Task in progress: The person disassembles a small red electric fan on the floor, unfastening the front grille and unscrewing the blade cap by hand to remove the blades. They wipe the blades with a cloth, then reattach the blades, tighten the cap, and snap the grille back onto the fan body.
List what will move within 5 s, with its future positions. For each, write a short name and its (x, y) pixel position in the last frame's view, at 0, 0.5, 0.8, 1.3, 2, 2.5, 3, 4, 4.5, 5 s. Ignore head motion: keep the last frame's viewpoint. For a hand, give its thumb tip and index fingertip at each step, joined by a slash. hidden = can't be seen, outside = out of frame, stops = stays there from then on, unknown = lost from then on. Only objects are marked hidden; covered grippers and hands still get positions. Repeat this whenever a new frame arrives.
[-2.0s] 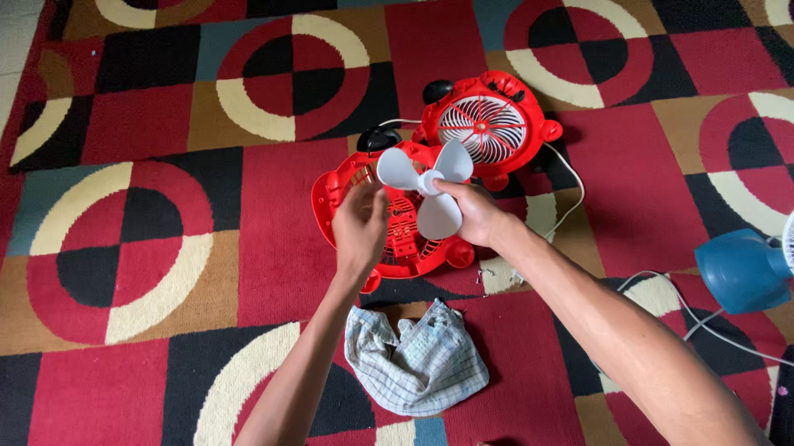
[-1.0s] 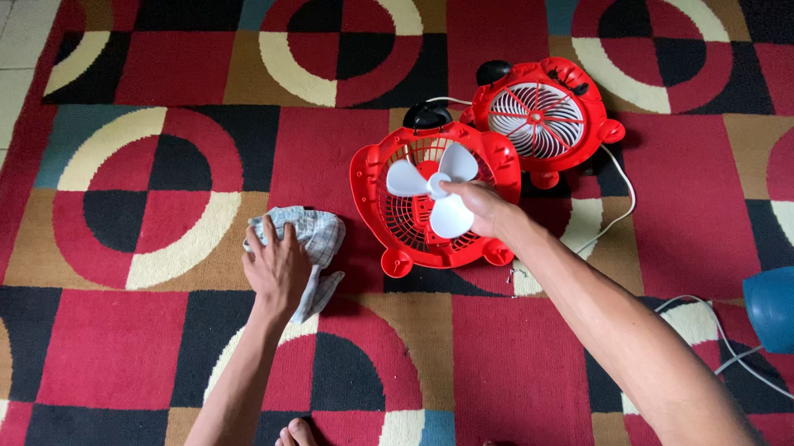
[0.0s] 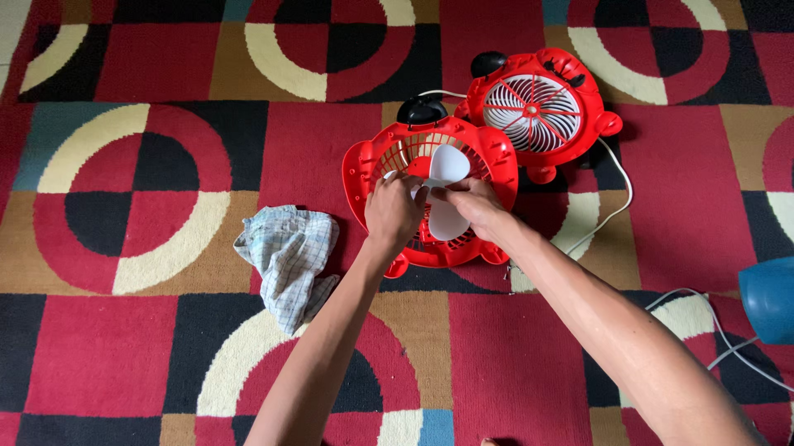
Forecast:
red ladybug front cover with white grille: (532, 110) (532, 110) (532, 110) (532, 110) (532, 110) (532, 110) (532, 110) (545, 97) (586, 56) (469, 126)
left hand: (423, 192)/(421, 179) (426, 191)/(421, 183) (425, 193)/(410, 183) (426, 189)/(402, 171) (423, 193)/(404, 166) (425, 184)/(406, 175) (425, 134)/(414, 127) (389, 133)/(373, 160) (419, 71)/(434, 101) outside/(436, 46)
right hand: (438, 189)/(433, 189) (438, 188)/(439, 183) (437, 190)/(440, 184) (436, 189)/(438, 186) (435, 192)/(436, 190) (435, 193)/(436, 194) (534, 113)/(534, 140) (568, 121)/(570, 112) (623, 143)/(657, 92) (549, 216)/(572, 175)

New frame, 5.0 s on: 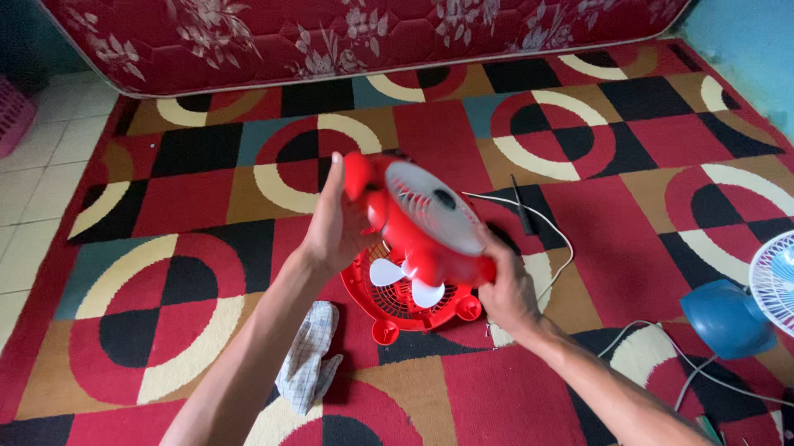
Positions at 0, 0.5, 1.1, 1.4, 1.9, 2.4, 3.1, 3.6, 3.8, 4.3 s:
red ladybug front cover with white grille: (424, 217) (413, 259) (417, 270) (418, 263) (413, 264) (412, 263) (415, 269) (413, 269) (414, 272) (400, 255)
left hand: (340, 159)/(387, 177) (358, 261)/(353, 246) (369, 273)/(364, 260) (371, 270)/(362, 273) (369, 271)/(345, 286) (366, 266)/(352, 274) (356, 255)/(352, 270) (354, 223)/(348, 247) (359, 220)/(348, 249) (327, 209)/(323, 232)
right hand: (486, 270)/(489, 239) (457, 323)/(467, 282) (452, 265)/(461, 249) (449, 258)/(460, 244) (442, 260)/(454, 248) (439, 259)/(476, 239) (459, 250)/(472, 262) (470, 222)/(470, 246) (462, 209)/(466, 237) (459, 191)/(452, 202)

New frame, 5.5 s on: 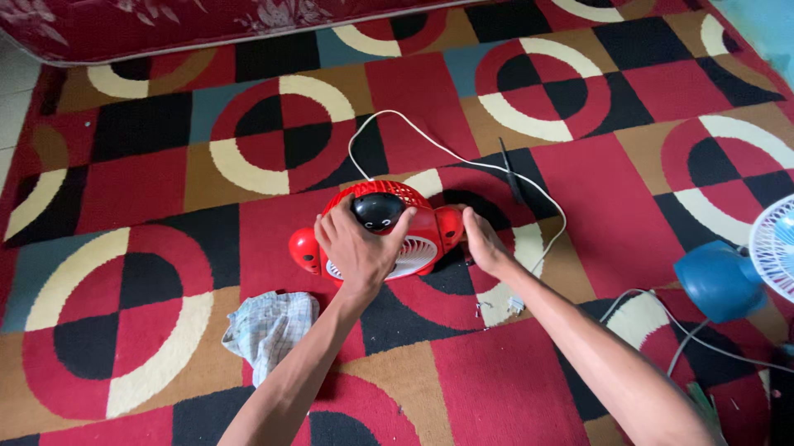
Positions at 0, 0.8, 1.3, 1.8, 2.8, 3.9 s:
red rear fan housing with cord: (380, 193) (372, 189) (367, 192) (360, 192) (358, 191) (369, 188)
small black antenna piece: hidden (477, 260) (456, 170) (392, 192) hidden (395, 192)
right hand: (470, 207)/(447, 213) (486, 253)/(492, 250) (469, 187)/(469, 165) (401, 194)/(393, 186) (389, 198)/(380, 192) (470, 268)/(466, 249)

